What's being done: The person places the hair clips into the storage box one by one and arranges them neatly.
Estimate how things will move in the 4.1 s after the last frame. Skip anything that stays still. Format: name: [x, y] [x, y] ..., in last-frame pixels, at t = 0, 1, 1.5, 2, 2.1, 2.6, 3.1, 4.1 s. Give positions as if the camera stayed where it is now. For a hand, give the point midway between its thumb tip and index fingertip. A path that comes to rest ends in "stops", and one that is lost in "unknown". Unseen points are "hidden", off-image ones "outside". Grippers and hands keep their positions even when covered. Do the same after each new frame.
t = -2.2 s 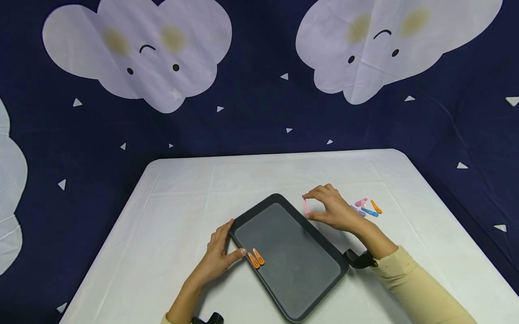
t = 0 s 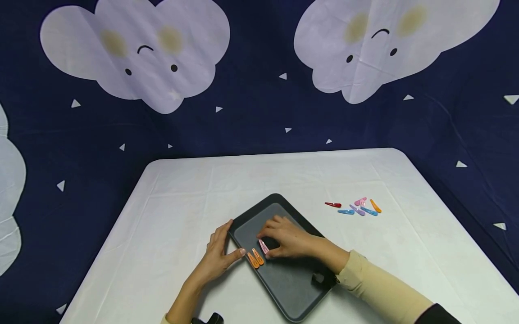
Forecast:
right hand: [262, 249] [260, 255] [260, 255] [263, 251] [265, 248] [276, 230] [291, 215] [330, 202]

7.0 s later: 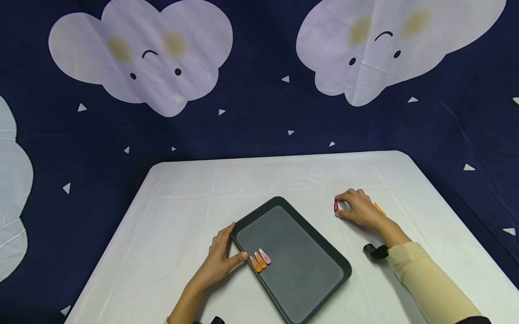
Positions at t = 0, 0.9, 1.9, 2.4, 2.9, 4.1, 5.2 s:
red hair clip: [336, 206] [335, 204] [335, 205] [334, 204] [335, 204] [322, 200] [292, 217]
right hand: [337, 206] [336, 205] [335, 204] [335, 204] [335, 204] [321, 203] [291, 219]

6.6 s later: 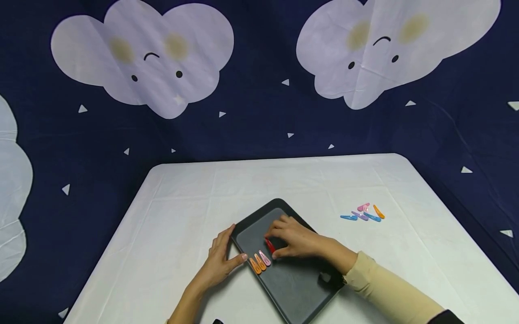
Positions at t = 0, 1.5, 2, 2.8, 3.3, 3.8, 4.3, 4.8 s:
right hand: [269, 249] [267, 257] [267, 256] [277, 244] [293, 227] [314, 218] [338, 213] [358, 212]

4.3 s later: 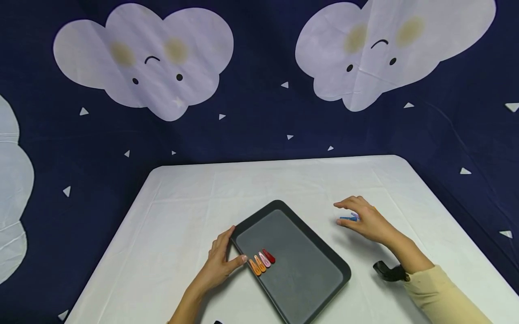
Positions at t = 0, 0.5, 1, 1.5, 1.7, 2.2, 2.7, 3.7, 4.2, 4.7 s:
orange hair clip: [378, 213] [378, 213] [378, 213] [378, 213] [378, 213] [378, 213] [378, 212] [378, 212] [375, 207] [363, 204]
right hand: [337, 215] [357, 213] [372, 211] [382, 212] [384, 213] [386, 214] [382, 213] [380, 211] [377, 207] [364, 204]

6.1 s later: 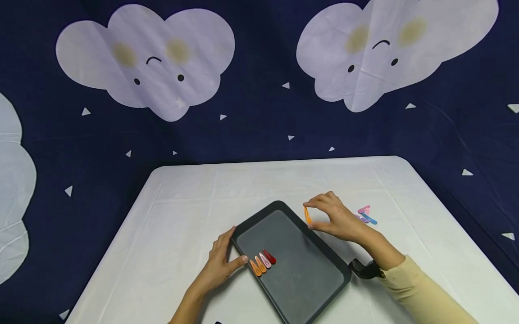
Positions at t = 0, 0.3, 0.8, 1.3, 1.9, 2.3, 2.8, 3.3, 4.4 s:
orange hair clip: [307, 217] [298, 221] [287, 229] [279, 238] [275, 247] [274, 251] stops
right hand: [307, 217] [297, 222] [286, 230] [278, 239] [274, 248] [272, 252] [273, 254] [272, 255] [285, 237]

